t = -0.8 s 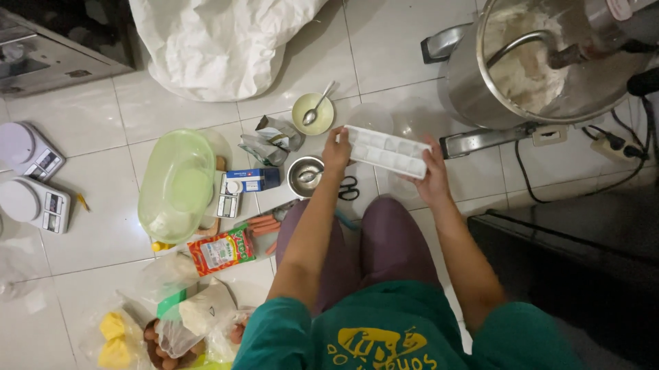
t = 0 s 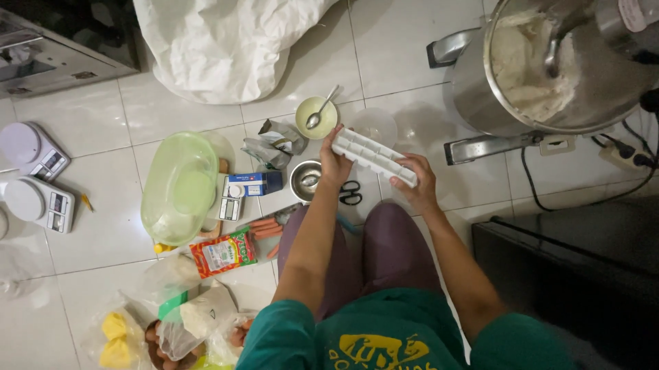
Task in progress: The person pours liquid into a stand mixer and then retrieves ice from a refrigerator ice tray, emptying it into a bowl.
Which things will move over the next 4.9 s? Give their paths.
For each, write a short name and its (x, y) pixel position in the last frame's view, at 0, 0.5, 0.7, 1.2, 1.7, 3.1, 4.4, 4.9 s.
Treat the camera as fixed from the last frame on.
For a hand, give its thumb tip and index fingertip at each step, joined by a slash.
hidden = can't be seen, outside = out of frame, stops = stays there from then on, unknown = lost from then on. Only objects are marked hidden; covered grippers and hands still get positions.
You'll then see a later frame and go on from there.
white ice cube tray: (375, 157) (367, 152) (365, 152) (364, 153) (365, 158) (386, 150) (400, 123) (405, 130)
left hand: (332, 128)/(341, 124) (324, 113)/(343, 118) (330, 107)/(344, 119) (340, 104)/(343, 120) (343, 101)/(347, 119) (330, 129)/(337, 121) (337, 223)/(342, 223) (340, 215)/(346, 216)
right hand: (388, 179)/(397, 162) (370, 178)/(384, 162) (365, 172)/(382, 162) (362, 162)/(378, 162) (366, 157)/(377, 163) (434, 148)/(435, 132) (383, 151)/(415, 126) (403, 132)/(402, 133)

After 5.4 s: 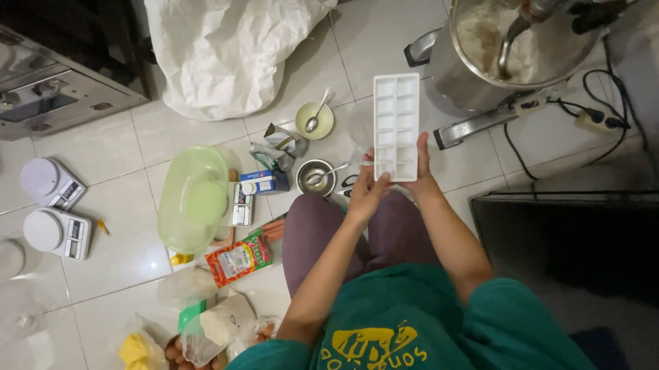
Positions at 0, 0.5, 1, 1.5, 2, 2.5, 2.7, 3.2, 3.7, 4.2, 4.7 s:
white ice cube tray: (396, 126) (395, 145) (388, 158) (381, 188) (387, 120) (393, 148) (403, 175) (430, 153) (421, 126) (356, 100) (356, 100)
clear plastic measuring jug: (361, 126) (361, 126) (361, 126) (361, 126) (361, 126) (361, 126) (361, 126) (361, 126) (353, 123) (301, 138) (331, 142)
left hand: (386, 174)/(380, 169) (344, 140)/(353, 134) (333, 141)/(347, 143) (336, 169)/(339, 169) (318, 185)/(323, 181) (348, 182)/(347, 178) (341, 185)/(341, 182) (364, 157)/(352, 157) (350, 147)/(343, 157) (301, 167)/(299, 175) (324, 176)/(327, 183)
right hand: (433, 130)/(380, 133) (442, 133)/(443, 118) (443, 141)/(435, 132) (412, 183)/(413, 182) (399, 145)/(397, 137) (421, 167)/(425, 169) (431, 188)/(435, 190) (451, 189)/(460, 191) (425, 178)/(438, 177) (358, 167)/(365, 168) (422, 188)/(420, 191)

